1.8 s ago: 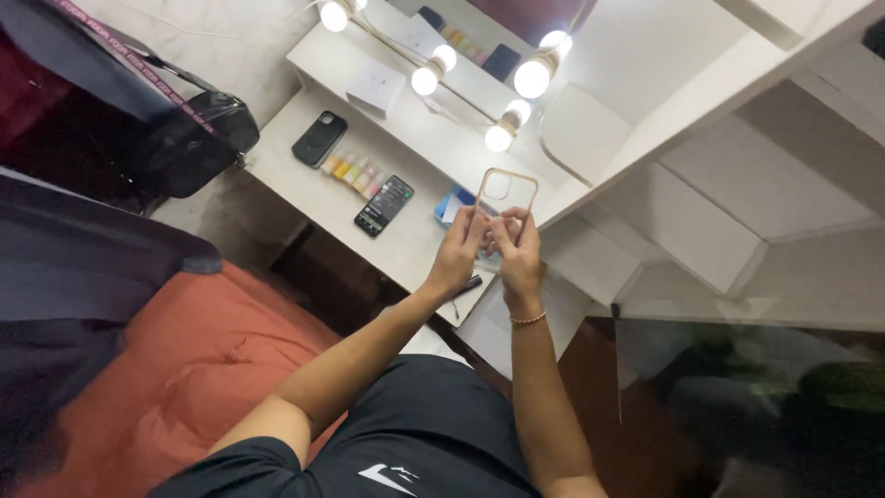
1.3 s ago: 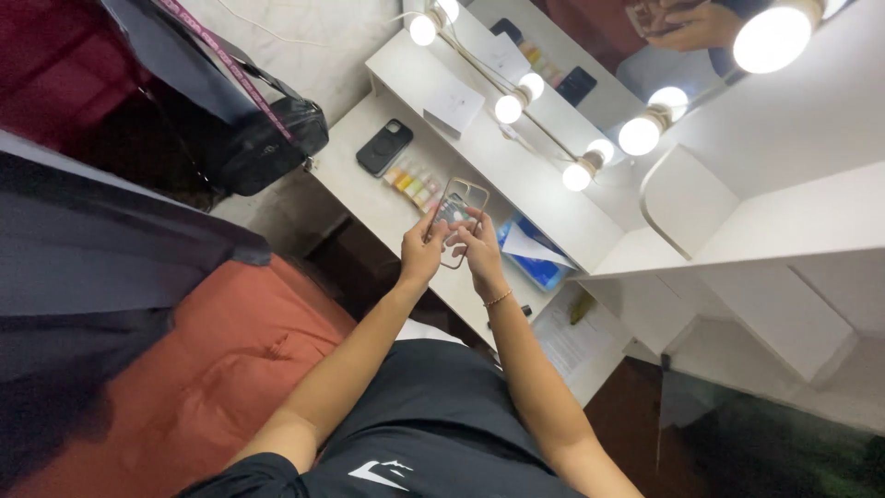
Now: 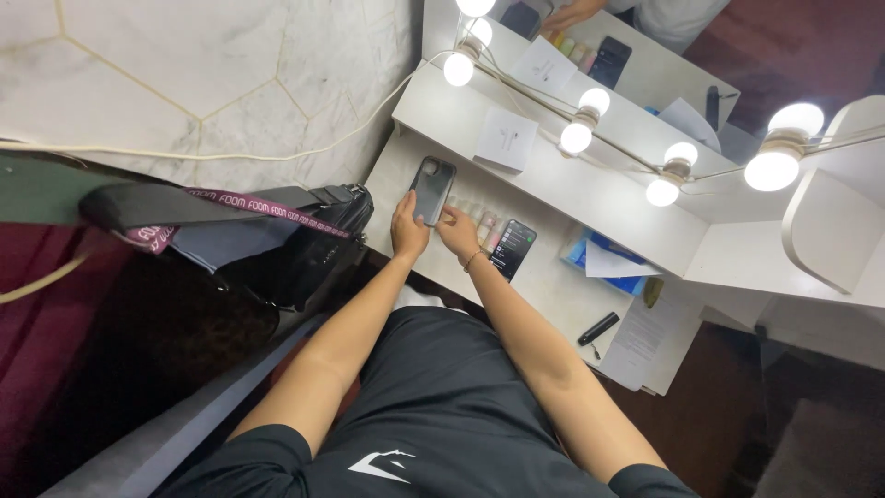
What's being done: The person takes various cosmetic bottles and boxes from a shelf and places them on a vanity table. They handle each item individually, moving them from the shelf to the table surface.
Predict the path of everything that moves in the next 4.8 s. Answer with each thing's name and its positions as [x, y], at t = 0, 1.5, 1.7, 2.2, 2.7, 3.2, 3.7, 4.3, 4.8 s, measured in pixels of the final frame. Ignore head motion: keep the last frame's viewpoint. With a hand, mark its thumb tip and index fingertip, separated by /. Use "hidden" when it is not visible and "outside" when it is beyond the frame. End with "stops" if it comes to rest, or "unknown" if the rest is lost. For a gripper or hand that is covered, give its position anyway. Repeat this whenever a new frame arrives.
slim black Philipe Ricci box: hidden outside outside outside outside outside outside outside [763, 385]
left hand: [419, 217]/[412, 191] [826, 407]/[825, 370] outside outside outside outside outside outside [758, 385]/[753, 373]
right hand: [439, 225]/[443, 206] [787, 418]/[823, 402] [878, 452]/outside outside outside outside outside outside [857, 386]/[823, 377]

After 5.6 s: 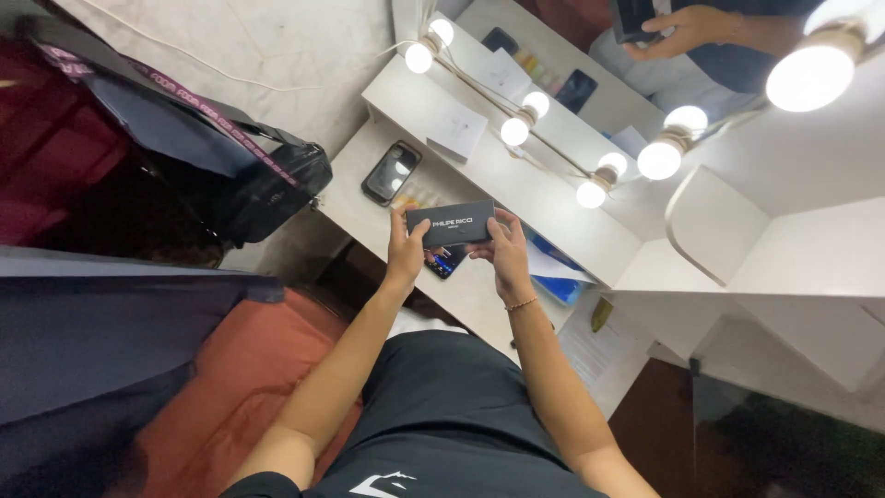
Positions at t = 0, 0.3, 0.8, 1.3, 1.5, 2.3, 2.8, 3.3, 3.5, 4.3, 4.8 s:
slim black Philipe Ricci box: [451, 224] [406, 198] [391, 179] [387, 175] stops
left hand: [423, 221]/[416, 207] [380, 197]/[364, 178] [366, 189]/[355, 169] [378, 195]/[360, 171] [394, 183]/[387, 201] [537, 240]/[540, 241] [710, 381]/[729, 363] [831, 445]/[842, 404] [875, 471]/[881, 420] unknown
right hand: [492, 220]/[492, 212] [435, 205]/[443, 196] [397, 191]/[418, 178] [399, 193]/[413, 178] [408, 179]/[403, 195] [552, 279]/[562, 275] [704, 409]/[734, 391] [834, 471]/[864, 434] [876, 491]/outside outside outside

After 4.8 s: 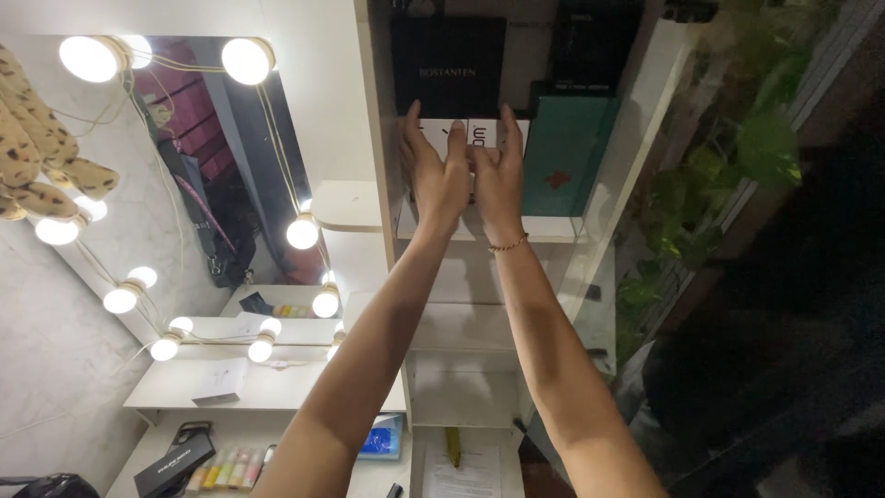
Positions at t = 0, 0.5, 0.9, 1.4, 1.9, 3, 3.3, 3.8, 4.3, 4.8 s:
square black Bostanten box: [448, 69] [452, 64] [452, 74] [461, 88] [493, 169] [335, 406] [300, 402] [298, 385] [292, 380] [289, 376]
left hand: [454, 127]/[416, 103] [452, 121]/[412, 97] [459, 129]/[428, 99] [466, 141]/[438, 109] [433, 195]/[404, 161] [297, 407]/[288, 399] [281, 423]/[265, 412] [274, 403]/[267, 390] [260, 396]/[259, 381] [251, 389]/[253, 376]
right hand: [474, 154]/[504, 108] [472, 137]/[505, 99] [480, 129]/[511, 100] [477, 138]/[506, 115] [521, 207]/[526, 182] [371, 405]/[374, 377] [324, 408]/[338, 395] [309, 401]/[326, 397] [299, 397]/[316, 394] [300, 395]/[316, 390]

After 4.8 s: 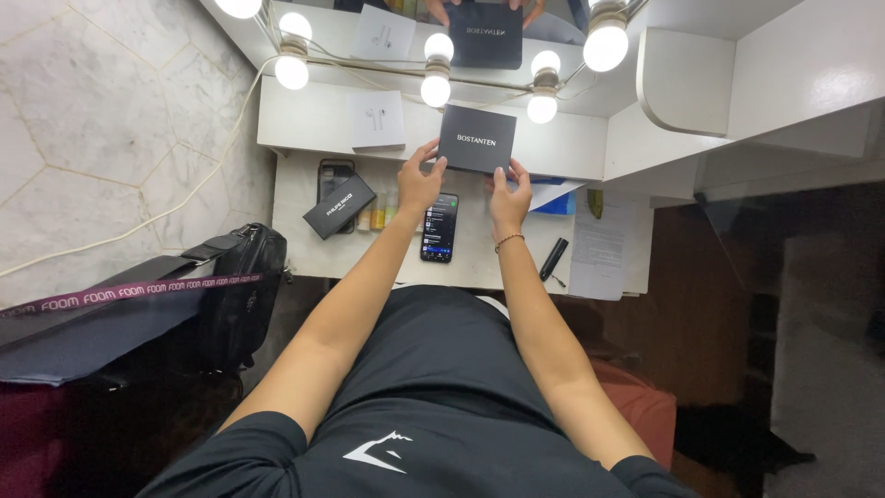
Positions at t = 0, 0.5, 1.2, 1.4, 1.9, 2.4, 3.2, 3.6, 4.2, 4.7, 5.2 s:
left hand: [445, 160]/[438, 140] [453, 168]/[433, 154] [476, 169]/[461, 148] [471, 168]/[468, 198] [528, 184]/[541, 183] [744, 221]/[753, 206] outside outside outside outside outside
right hand: [501, 170]/[513, 162] [493, 180]/[508, 170] [496, 186]/[508, 172] [509, 176]/[497, 193] [594, 193]/[558, 206] [750, 249]/[787, 223] outside outside outside outside outside

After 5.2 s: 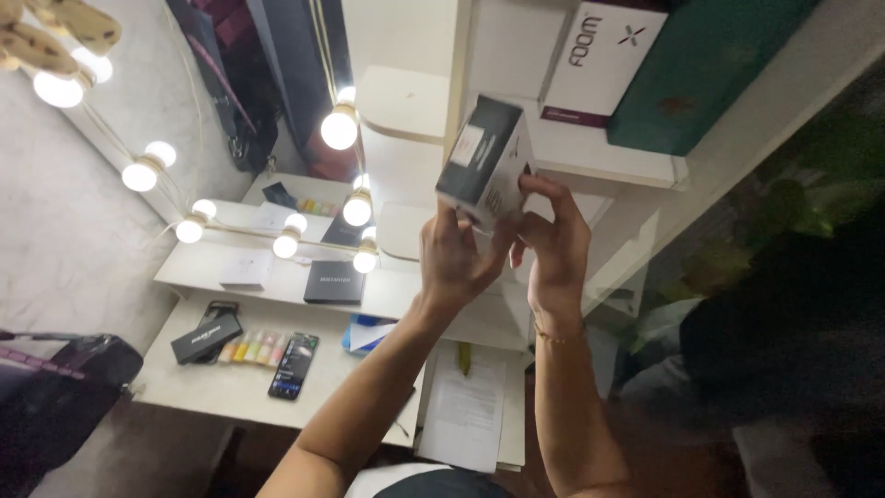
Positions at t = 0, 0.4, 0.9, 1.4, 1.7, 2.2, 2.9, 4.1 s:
white and black FOOM Y box: [487, 163] [424, 320] [344, 322] [322, 287] [318, 278] [319, 270] [317, 259] [317, 259]
left hand: [513, 221]/[475, 217] [431, 324]/[422, 319] [335, 316]/[339, 329] [309, 284]/[316, 301] [297, 275]/[308, 294] [290, 278]/[305, 292] [282, 270]/[305, 281] [385, 312]/[384, 300]
right hand: [525, 221]/[525, 180] [459, 301]/[454, 292] [364, 334]/[372, 329] [343, 295]/[361, 296] [339, 290]/[354, 286] [339, 285]/[352, 295] [323, 285]/[337, 288] [401, 310]/[429, 300]

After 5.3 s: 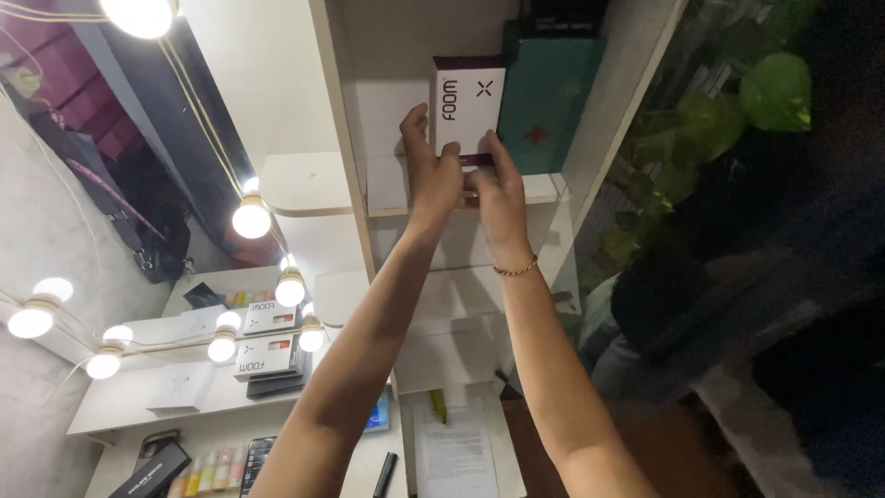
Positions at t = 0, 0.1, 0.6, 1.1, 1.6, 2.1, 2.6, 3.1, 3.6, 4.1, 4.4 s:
white and purple FOOM X box: [467, 111] [466, 111] [469, 111] [462, 117] [446, 284] [359, 409] [276, 388] [247, 348] [245, 337] [238, 334] [238, 334]
left hand: [451, 146]/[421, 106] [447, 149]/[414, 108] [449, 136]/[434, 118] [450, 149]/[421, 117] [414, 309]/[377, 256] [316, 413]/[310, 414] [252, 411]/[238, 403] [223, 372]/[214, 365] [226, 373]/[216, 354] [227, 382]/[221, 407] [224, 371]/[210, 413]
right hand: [470, 181]/[487, 137] [468, 179]/[488, 133] [469, 184]/[486, 136] [476, 180]/[496, 140] [482, 297]/[481, 268] [384, 394]/[392, 382] [301, 396]/[323, 369] [280, 362]/[297, 351] [281, 362]/[302, 347] [263, 375]/[258, 392] [259, 374]/[258, 407]

